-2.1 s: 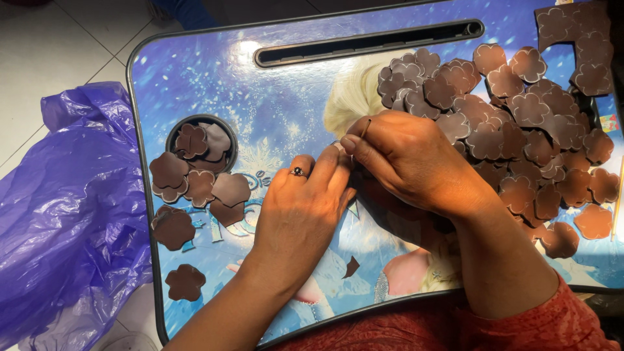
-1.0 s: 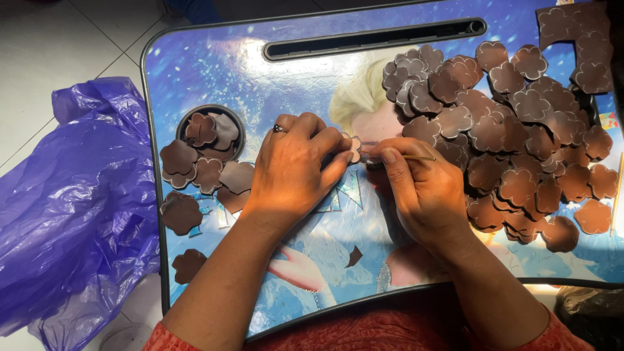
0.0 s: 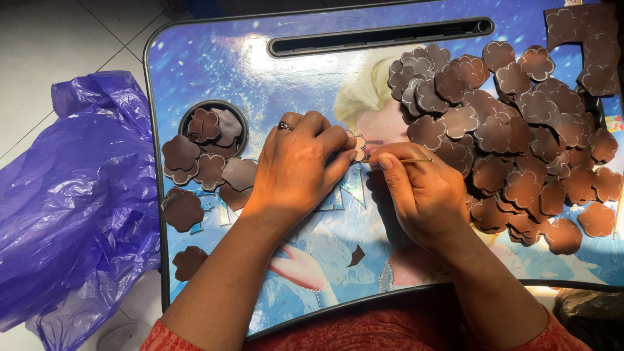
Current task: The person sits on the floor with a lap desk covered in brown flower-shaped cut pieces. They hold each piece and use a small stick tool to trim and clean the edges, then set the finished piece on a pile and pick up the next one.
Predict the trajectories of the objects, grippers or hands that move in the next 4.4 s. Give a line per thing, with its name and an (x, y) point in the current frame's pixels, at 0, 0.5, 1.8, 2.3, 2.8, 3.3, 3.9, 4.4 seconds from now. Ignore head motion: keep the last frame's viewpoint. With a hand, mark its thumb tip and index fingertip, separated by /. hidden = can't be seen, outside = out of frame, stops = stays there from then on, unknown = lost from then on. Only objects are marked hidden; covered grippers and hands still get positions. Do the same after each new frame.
thin stick tool: (404, 161) (409, 154) (398, 164) (394, 167) (409, 149) (392, 138) (389, 131) (404, 130)
brown flower-shaped piece: (359, 150) (358, 150) (358, 150) (358, 150) (364, 144) (369, 139) (367, 141) (364, 143)
left hand: (350, 156)/(345, 146) (354, 156)/(345, 147) (346, 153)/(349, 143) (346, 153)/(349, 143) (356, 235)/(357, 186) (361, 205)/(354, 199) (359, 206)/(353, 201) (355, 217)/(356, 158)
right hand: (383, 157)/(377, 158) (391, 148)/(382, 152) (376, 160)/(372, 158) (371, 162)/(367, 161) (391, 146)/(377, 145) (370, 141)/(366, 147) (364, 131)/(366, 136) (382, 124)/(374, 130)

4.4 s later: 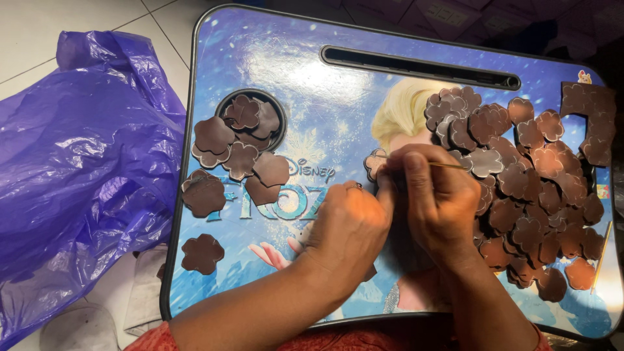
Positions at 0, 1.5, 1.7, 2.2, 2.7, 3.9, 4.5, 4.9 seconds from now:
thin stick tool: (433, 164) (423, 175) (510, 148) (282, 149) (266, 125) (443, 126) (402, 144) (404, 144)
small pale flower template: (377, 164) (366, 143) hidden hidden hidden (404, 140) (375, 164) (375, 163)
brown flower-shaped piece: (376, 167) (384, 171) (479, 163) (490, 190) stops
brown flower-shaped piece: (241, 160) (241, 160) (241, 160) (241, 160) (246, 152) (384, 158) (381, 164) (380, 163)
left hand: (359, 237)/(372, 180) (370, 151)/(360, 135) (384, 159)/(389, 139) (397, 177)/(392, 161) (389, 168)/(388, 146) (366, 171)/(369, 136) (358, 176)/(363, 149) (359, 175)/(359, 153)
right hand: (414, 154)/(402, 158) (406, 175)/(409, 167) (472, 148)/(485, 131) (289, 176)/(286, 142) (268, 148)/(278, 133) (421, 131)/(409, 127) (385, 154)/(385, 146) (389, 154)/(388, 144)

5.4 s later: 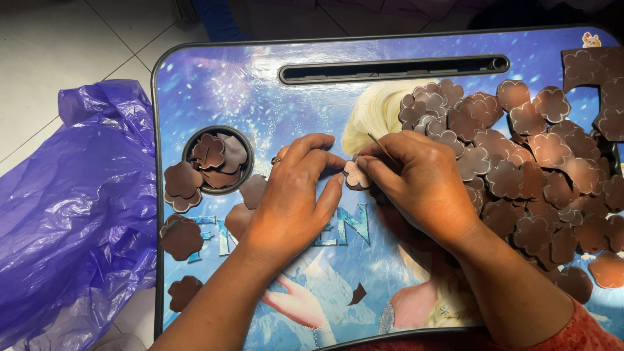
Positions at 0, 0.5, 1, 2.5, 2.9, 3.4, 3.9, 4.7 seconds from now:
thin stick tool: (383, 149) (382, 148) (383, 149) (404, 144) (400, 153) (397, 153) (398, 154) (393, 155)
right hand: (366, 162)/(371, 153) (366, 162)/(370, 154) (367, 163)/(371, 154) (392, 155)/(389, 145) (388, 171)/(385, 160) (382, 173)/(380, 169) (392, 168)/(384, 162) (379, 173)/(372, 159)

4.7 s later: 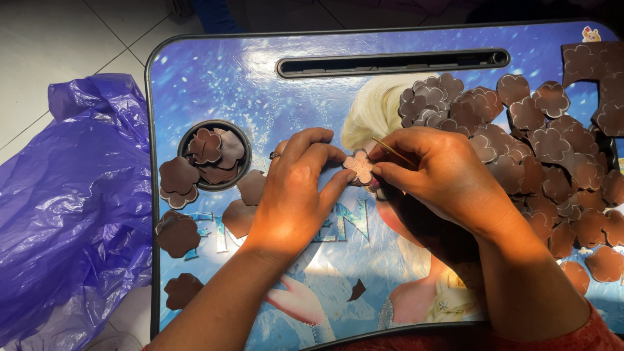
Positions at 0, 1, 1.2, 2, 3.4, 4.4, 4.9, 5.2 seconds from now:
thin stick tool: (392, 150) (393, 162) (391, 165) (394, 165) (402, 151) (398, 154) (405, 145) (401, 149)
left hand: (349, 173)/(340, 155) (368, 215)/(352, 215) (358, 218)/(352, 215) (356, 222)/(349, 223) (378, 217)/(361, 167) (366, 204)/(359, 153) (351, 196)/(359, 164) (360, 183)/(361, 166)
right hand: (378, 168)/(371, 154) (365, 163)/(364, 162) (363, 165)/(362, 161) (367, 167)/(366, 164) (377, 149)/(381, 147) (380, 160)/(382, 160) (384, 148)/(389, 147) (379, 156)/(383, 156)

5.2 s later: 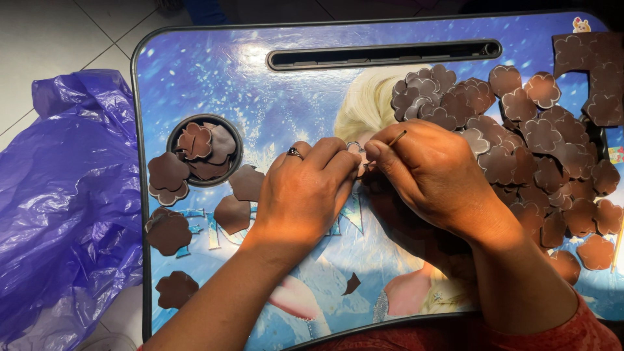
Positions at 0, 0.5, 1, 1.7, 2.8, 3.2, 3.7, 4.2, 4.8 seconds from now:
thin stick tool: (394, 141) (384, 152) (378, 159) (375, 165) (404, 146) (385, 158) (379, 165) (466, 105) (406, 118)
small pale flower template: (358, 156) (355, 157) (352, 157) (352, 156) (353, 159) (353, 157) (354, 157) (352, 156) (332, 147)
left hand: (353, 177)/(355, 159) (352, 174)/(355, 154) (342, 170)/(346, 163) (345, 170)/(346, 160) (372, 203)/(354, 176) (367, 221)/(344, 221) (361, 218)/(342, 219) (356, 176)/(345, 136) (341, 155)/(324, 140)
right hand: (372, 148)/(376, 149) (365, 163)/(366, 156) (356, 166)/(360, 162) (354, 173)/(358, 166) (379, 148)/(380, 147) (360, 161)/(359, 161) (356, 168)/(352, 162) (450, 97)/(423, 114) (398, 134)/(375, 133)

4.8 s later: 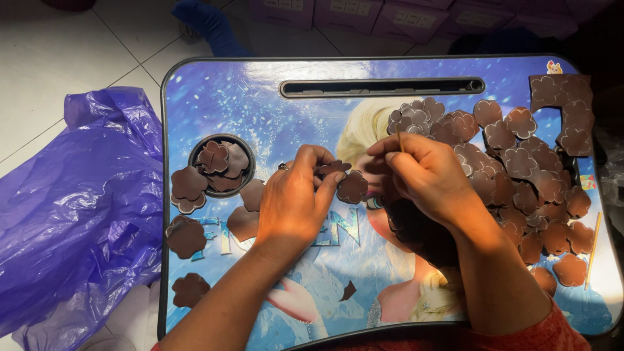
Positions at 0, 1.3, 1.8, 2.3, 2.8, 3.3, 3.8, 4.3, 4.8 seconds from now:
thin stick tool: (401, 144) (286, 188) (327, 173) (364, 159) (399, 146) (403, 147) (380, 156) stops
small pale flower template: (333, 168) hidden hidden (332, 124) (355, 150) (364, 160) (348, 176) stops
brown flower-shaped piece: (188, 183) (188, 183) (189, 176) (369, 142) (349, 174) (345, 176) (345, 178) stops
left hand: (342, 175)/(327, 161) (378, 169)/(376, 138) (389, 177)/(379, 136) (321, 127)/(315, 106) (349, 162)/(348, 145) (337, 192)/(333, 161) (336, 192)/(334, 162) (329, 185)/(331, 165) (331, 190)/(332, 166)
right hand: (393, 158)/(372, 156) (287, 196)/(273, 181) (209, 182)/(202, 155) (384, 136)/(374, 114) (372, 150)/(364, 143) (375, 151)/(369, 150) (355, 169)/(358, 162) (352, 169)/(356, 161) (351, 172)/(358, 163)

